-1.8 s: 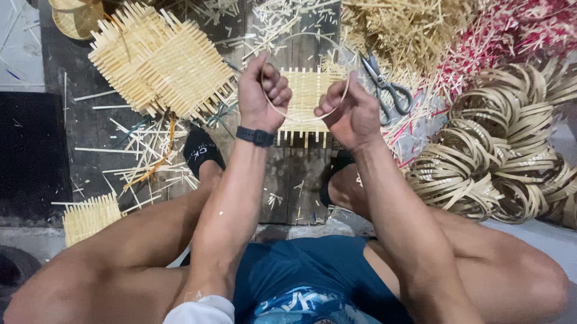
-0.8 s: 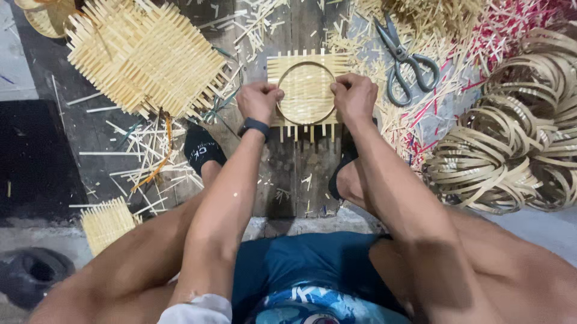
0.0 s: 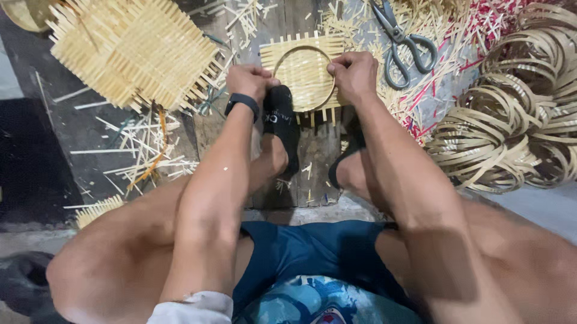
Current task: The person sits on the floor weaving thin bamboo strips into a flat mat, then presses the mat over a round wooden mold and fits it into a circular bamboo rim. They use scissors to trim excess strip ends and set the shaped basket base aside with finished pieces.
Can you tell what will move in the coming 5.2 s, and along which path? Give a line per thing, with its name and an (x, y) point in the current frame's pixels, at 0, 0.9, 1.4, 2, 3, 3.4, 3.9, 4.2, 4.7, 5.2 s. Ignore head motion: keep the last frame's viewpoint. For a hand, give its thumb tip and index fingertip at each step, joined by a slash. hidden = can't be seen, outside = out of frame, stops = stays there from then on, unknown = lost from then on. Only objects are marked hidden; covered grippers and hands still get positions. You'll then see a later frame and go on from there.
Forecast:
thin bamboo rim ring: (303, 78) (305, 80) (305, 79) (303, 77) (315, 86) (301, 93) (302, 71) (301, 67) (306, 69) (306, 70)
square woven bamboo mat: (303, 76) (307, 75) (311, 70) (304, 69) (324, 91) (312, 88) (312, 62) stops
round wooden mold with block handle: hidden hidden hidden hidden (318, 80) (301, 93) (304, 73) (302, 68) (308, 72) (307, 73)
large metal scissors: (399, 42) (399, 42) (399, 42) (399, 42) (399, 42) (395, 45) (385, 82) (353, 74) (353, 65) (351, 65)
left hand: (278, 76)/(269, 72) (309, 43)/(304, 37) (307, 35)/(299, 41) (300, 29)/(286, 26) (312, 110)/(316, 100) (302, 114)/(287, 83) (311, 94)/(306, 47) (321, 84)/(303, 56) (320, 86)/(311, 57) (311, 93)/(311, 55)
right hand: (330, 64)/(333, 59) (299, 103)/(300, 118) (312, 91)/(315, 104) (309, 17)/(317, 22) (432, 77)/(438, 73) (391, 74)/(407, 53) (377, 104)/(392, 95) (363, 95)/(378, 82) (363, 84)/(381, 67) (367, 77)/(381, 67)

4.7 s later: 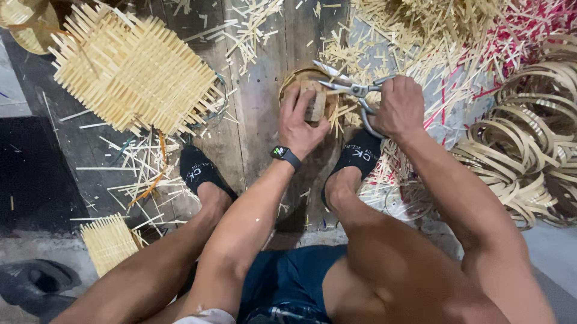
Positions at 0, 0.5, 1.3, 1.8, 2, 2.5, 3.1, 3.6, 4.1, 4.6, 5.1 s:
thin bamboo rim ring: (307, 96) (307, 98) (304, 98) (300, 97) (307, 102) (301, 101) (297, 97) (298, 97) (319, 102) (308, 123) (308, 123)
square woven bamboo mat: (308, 97) (307, 99) (302, 98) (300, 97) (307, 102) (301, 101) (297, 97) (298, 97) (319, 102) (308, 123) (308, 123)
round wooden mold with block handle: (309, 100) (308, 100) (306, 99) (302, 100) (309, 103) (303, 101) (298, 96) (299, 96) (319, 110) (309, 120) (309, 123)
large metal scissors: (359, 91) (357, 90) (354, 88) (361, 90) (351, 88) (352, 89) (352, 86) (368, 83) (409, 68) stops
left hand: (322, 113)/(312, 85) (313, 120)/(313, 82) (314, 121)/(322, 101) (312, 124)/(304, 82) (308, 116)/(306, 84) (304, 118)/(310, 79) (312, 121)/(319, 96) (310, 120)/(321, 97) (314, 74)/(313, 69) (282, 92)/(290, 91) (295, 128)/(296, 122)
right hand: (369, 107)/(390, 91) (374, 99)/(390, 89) (374, 96)/(386, 85) (376, 98)/(389, 88) (362, 105)/(383, 86) (372, 100)/(380, 84) (364, 103)/(388, 83) (373, 99)/(385, 89) (346, 106)/(349, 92) (338, 117)/(337, 115) (330, 123)/(331, 127)

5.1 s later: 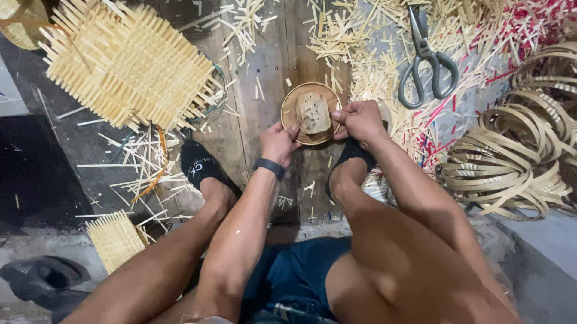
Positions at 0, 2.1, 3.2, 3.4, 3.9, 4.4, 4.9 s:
round wooden mold with block handle: (312, 113) (343, 117) (308, 92) (306, 100) stops
square woven bamboo mat: (160, 71) (160, 71) (160, 71) (160, 71) (151, 57) (0, 44) (297, 93)
right hand: (334, 112)/(335, 117) (345, 115)/(339, 116) (328, 100)/(325, 102) (331, 101)/(328, 105) (330, 101)/(325, 106) (335, 99)/(331, 104) (329, 99)/(335, 94)

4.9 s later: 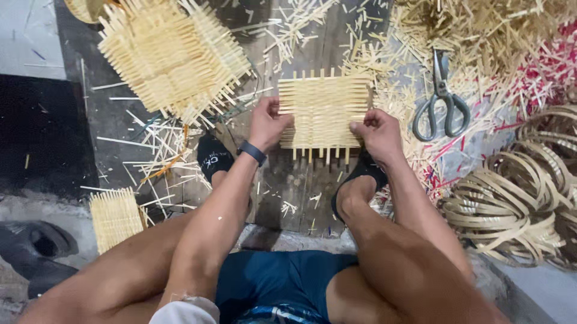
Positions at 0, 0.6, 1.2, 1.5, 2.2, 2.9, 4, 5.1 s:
square woven bamboo mat: (323, 112) (322, 119) (307, 117) (305, 116) (296, 115) (312, 115) (321, 112) (321, 112)
bundle of bamboo rings: hidden hidden outside outside outside outside hidden (510, 112)
thin bamboo rim ring: hidden hidden hidden hidden hidden hidden (450, 150) (340, 168)
left hand: (300, 109)/(289, 91) (301, 123)/(284, 93) (301, 152)/(311, 133) (299, 152)/(308, 132) (294, 153)/(302, 132) (308, 151)/(314, 130) (384, 103)/(406, 96) (313, 53)/(325, 111)
right hand: (351, 123)/(357, 120) (346, 133)/(356, 134) (445, 152)/(455, 147) (563, 273)/(557, 276) outside (550, 175)/(571, 176) (549, 140)/(514, 138) (319, 122)/(324, 114)

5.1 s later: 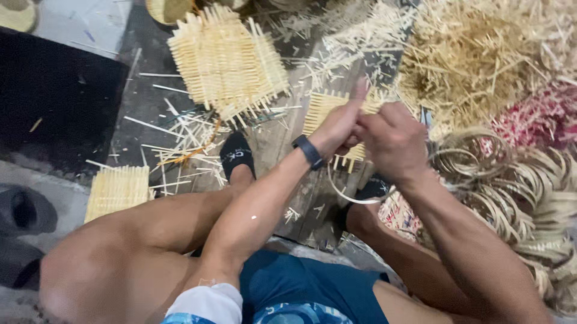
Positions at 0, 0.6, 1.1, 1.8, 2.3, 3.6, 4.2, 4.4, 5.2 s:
square woven bamboo mat: (335, 124) (335, 124) (335, 124) (335, 124) (335, 124) (349, 134) stops
thin bamboo rim ring: (362, 167) (358, 131) (353, 137) (334, 136) (334, 138) (339, 142) stops
left hand: (356, 83)/(354, 126) (333, 90)/(337, 103) (338, 98)/(329, 111) (314, 127)/(312, 121) (316, 127)/(312, 121) (350, 115)/(350, 113) (354, 113)/(345, 116) stops
right hand: (354, 128)/(361, 121) (405, 108)/(382, 121) (388, 118)/(381, 140) (359, 133)/(364, 131) (358, 137)/(362, 136) (326, 154)/(322, 162) (342, 153)/(337, 162) (359, 135)/(360, 139) (345, 157)/(338, 156)

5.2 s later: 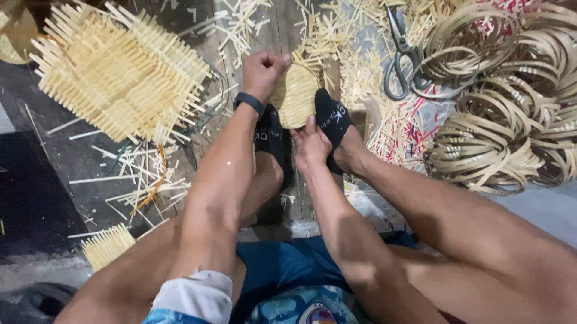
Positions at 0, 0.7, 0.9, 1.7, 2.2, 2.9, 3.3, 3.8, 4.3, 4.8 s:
round wooden mold with block handle: hidden (303, 90) (294, 100) (311, 82) (308, 76) (305, 78) (308, 83) (307, 84) (306, 88) (302, 87)
large metal scissors: (403, 54) (403, 54) (400, 47) (398, 60) (371, 87) (360, 71) (355, 71) (345, 71) (345, 73) (352, 77)
square woven bamboo mat: (297, 94) (303, 96) (295, 104) (312, 83) (309, 76) (305, 79) (306, 83) (307, 83) (304, 87) (300, 86)
thin bamboo rim ring: (294, 95) (303, 97) (294, 102) (307, 82) (307, 76) (304, 79) (307, 83) (307, 84) (304, 87) (299, 85)
left hand: (296, 48)/(289, 60) (298, 120)/(300, 118) (290, 128)/(287, 114) (316, 105)/(309, 60) (326, 90)/(302, 61) (311, 94)/(291, 55) (299, 102)/(303, 60) (320, 106)/(316, 70) (310, 113)/(322, 83) (303, 106)/(301, 65)
right hand: (311, 106)/(304, 105) (440, 57)/(445, 49) (386, 80)/(392, 64) (399, 92)/(412, 67) (367, 104)/(387, 88) (371, 81)/(386, 72) (365, 83)/(380, 72) (362, 83)/(380, 66) (366, 83)/(375, 74) (363, 84)/(378, 76)

